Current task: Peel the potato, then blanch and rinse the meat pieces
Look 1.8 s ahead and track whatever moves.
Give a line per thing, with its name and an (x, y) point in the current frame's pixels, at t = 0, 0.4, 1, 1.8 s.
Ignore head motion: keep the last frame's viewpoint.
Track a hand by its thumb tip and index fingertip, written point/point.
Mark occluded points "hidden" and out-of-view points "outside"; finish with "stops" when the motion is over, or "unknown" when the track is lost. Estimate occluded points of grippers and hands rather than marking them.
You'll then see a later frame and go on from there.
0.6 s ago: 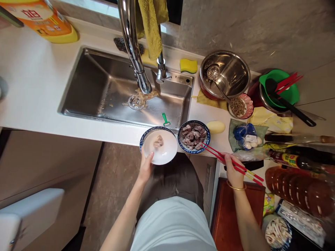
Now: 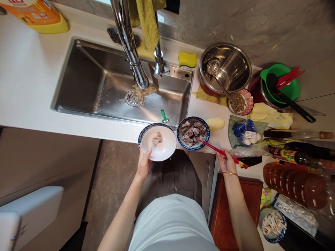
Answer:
pair of red chopsticks: (224, 153) (222, 149) (222, 149) (215, 153)
right hand: (224, 148)/(222, 150) (225, 144)/(221, 144) (221, 144)/(216, 144) (214, 148)/(209, 147)

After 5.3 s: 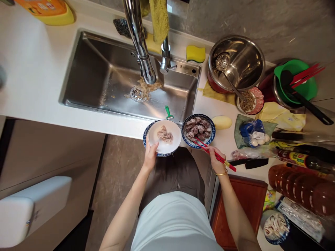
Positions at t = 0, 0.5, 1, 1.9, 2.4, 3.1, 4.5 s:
pair of red chopsticks: (215, 155) (223, 152) (220, 152) (219, 154) (223, 147) (210, 146) (223, 153)
pale meat piece: hidden hidden (165, 136) (163, 136) (162, 138) (160, 140) hidden
right hand: (211, 148)/(207, 148) (225, 147)/(224, 150) (221, 146)/(220, 150) (213, 147)/(208, 147) (227, 142)/(221, 145) (207, 138)/(202, 140) (220, 147)/(215, 144)

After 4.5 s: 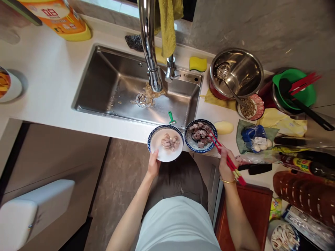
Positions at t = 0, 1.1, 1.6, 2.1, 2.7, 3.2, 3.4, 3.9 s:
pair of red chopsticks: (226, 158) (213, 147) (222, 149) (216, 152) (231, 152) (229, 151) (229, 151) (241, 156)
left hand: (156, 148)/(157, 140) (160, 148)/(160, 140) (161, 148)/(161, 139) stops
right hand: (222, 151)/(217, 148) (211, 141)/(206, 140) (226, 143)/(221, 144) (211, 145)/(207, 144) (231, 144)/(225, 144) (232, 146)/(230, 148) (233, 147)/(230, 149) (237, 147)/(231, 146)

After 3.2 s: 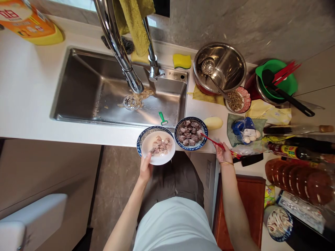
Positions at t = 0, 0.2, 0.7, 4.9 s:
small white bowl: (159, 148) (159, 147) (160, 147) (222, 152)
pair of red chopsticks: (220, 146) (220, 146) (230, 150) (284, 202)
left hand: (150, 152)/(149, 143) (151, 152)/(149, 142) (151, 151)/(150, 141) (215, 151)/(211, 147)
right hand: (223, 140)/(221, 143) (223, 141)/(221, 144) (226, 141)/(220, 141) (294, 198)/(280, 189)

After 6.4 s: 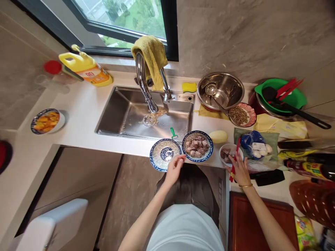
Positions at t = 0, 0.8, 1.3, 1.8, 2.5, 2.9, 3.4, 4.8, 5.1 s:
pair of red chopsticks: (235, 159) (223, 162) (225, 162) (203, 171) (210, 170) (212, 169) (203, 165) (208, 156) (192, 161)
pinkish meat piece: hidden (198, 153) (202, 151) (170, 157) (170, 157) (170, 156) (170, 156) (169, 156) hidden
left hand: (184, 159)/(187, 158) (164, 169)/(166, 171) (160, 163)/(159, 160) stops
right hand: (228, 165)/(229, 156) (220, 158)/(216, 158) (229, 157)/(228, 159) (202, 167)/(199, 167) (214, 168)/(211, 166) (218, 167)/(215, 169) (203, 162)/(200, 163) (213, 152)/(210, 155) (197, 156)/(194, 160)

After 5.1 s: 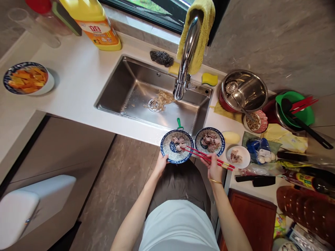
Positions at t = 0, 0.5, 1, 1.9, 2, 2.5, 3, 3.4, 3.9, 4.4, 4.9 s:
pair of red chopsticks: (208, 158) (225, 154) (232, 159) (223, 153) (223, 153) (222, 159) (228, 149) (234, 153) (205, 162) (231, 155) (198, 154)
left hand: (169, 154)/(167, 148) (169, 154)/(167, 148) (169, 154)/(167, 148) (167, 150)/(166, 146) (167, 150)/(166, 146) (167, 150)/(167, 147) (167, 150)/(167, 147) (167, 149)/(167, 147) (165, 149)/(167, 147) stops
right hand: (215, 155)/(210, 157) (226, 150)/(221, 151) (242, 157)/(234, 158) unknown

